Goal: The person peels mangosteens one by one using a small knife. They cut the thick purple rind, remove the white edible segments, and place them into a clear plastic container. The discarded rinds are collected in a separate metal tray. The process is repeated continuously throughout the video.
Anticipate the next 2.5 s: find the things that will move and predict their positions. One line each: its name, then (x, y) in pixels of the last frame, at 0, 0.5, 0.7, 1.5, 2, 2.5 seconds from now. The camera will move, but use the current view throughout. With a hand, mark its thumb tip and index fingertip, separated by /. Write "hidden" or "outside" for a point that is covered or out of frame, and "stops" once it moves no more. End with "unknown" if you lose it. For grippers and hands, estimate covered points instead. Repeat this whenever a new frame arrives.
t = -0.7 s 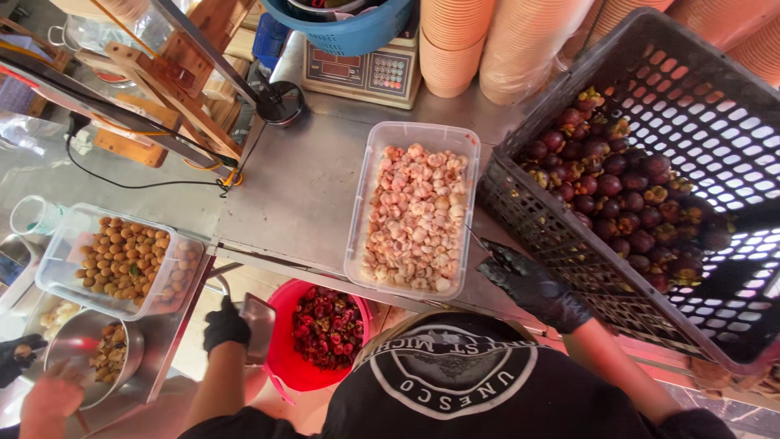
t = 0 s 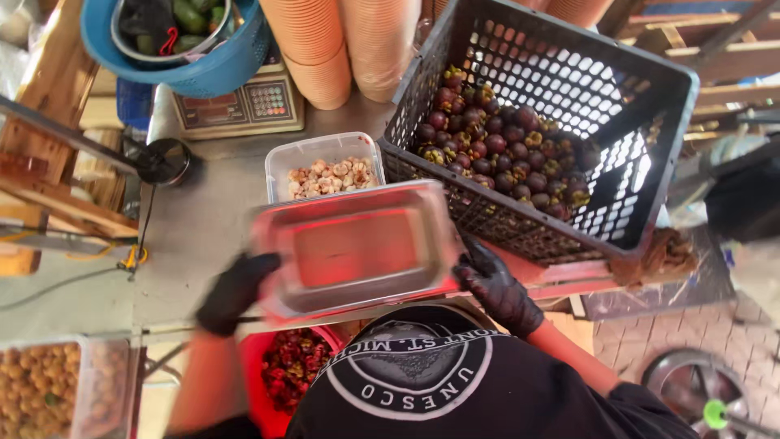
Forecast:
rectangular metal tray: (356, 250) (500, 268) (490, 260) (480, 262) stops
small knife with yellow handle: (463, 246) (496, 262) (508, 267) (551, 287) (458, 251) (375, 233)
purple mangosteen: hidden hidden hidden (552, 84) (438, 200) (351, 220)
left hand: (261, 280)/(277, 264) (424, 179)/(435, 171) (486, 126)/(490, 115) (547, 103)/(554, 90) (415, 178)/(446, 187) (359, 233)/(358, 193)
right hand: (463, 275)/(460, 252) (536, 302)/(535, 310) (520, 299)/(528, 283) (545, 297)/(555, 275) (471, 256)/(463, 205) (389, 254)/(387, 214)

